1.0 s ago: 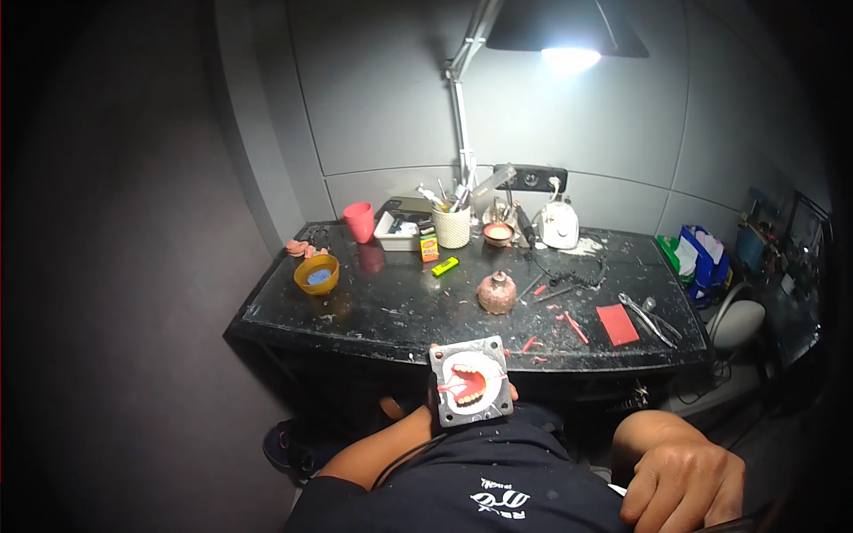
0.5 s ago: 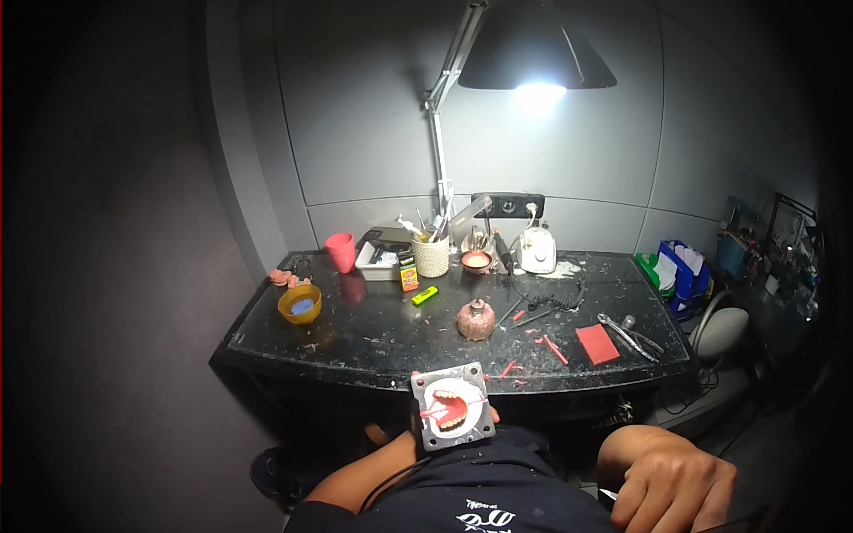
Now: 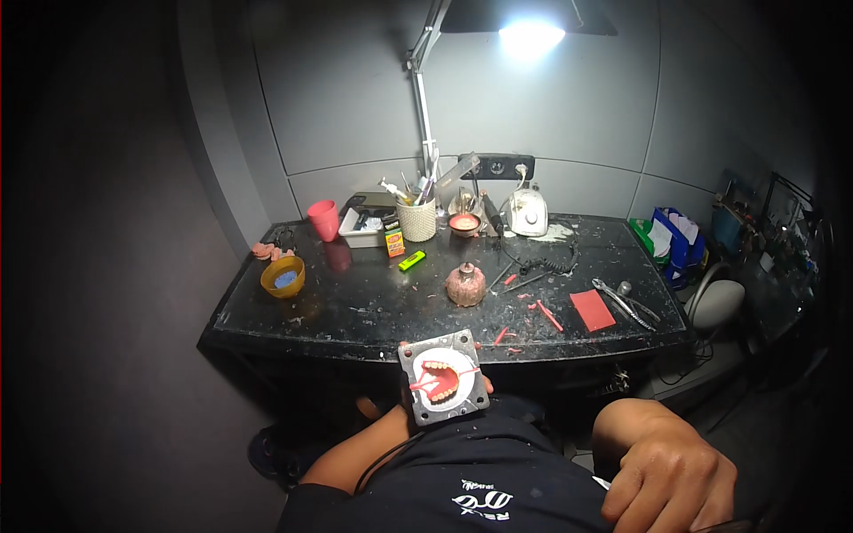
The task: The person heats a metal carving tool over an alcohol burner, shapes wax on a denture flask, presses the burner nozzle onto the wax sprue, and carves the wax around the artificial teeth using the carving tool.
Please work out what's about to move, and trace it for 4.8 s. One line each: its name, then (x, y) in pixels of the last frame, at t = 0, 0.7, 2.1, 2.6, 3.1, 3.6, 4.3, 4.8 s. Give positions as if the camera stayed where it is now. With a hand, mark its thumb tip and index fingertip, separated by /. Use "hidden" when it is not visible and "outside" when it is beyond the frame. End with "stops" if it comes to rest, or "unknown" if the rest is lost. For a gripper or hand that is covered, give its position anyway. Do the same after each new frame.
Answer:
metal carving tool: (602, 482) (596, 470) (583, 470) (577, 473) (587, 478) (597, 469) (595, 474) (590, 470)
right hand: outside outside (692, 501)/(681, 495) (701, 515)/(685, 508) (721, 503)/(693, 522) (722, 493)/(696, 494) (703, 492)/(695, 476) (690, 501)/(680, 498)

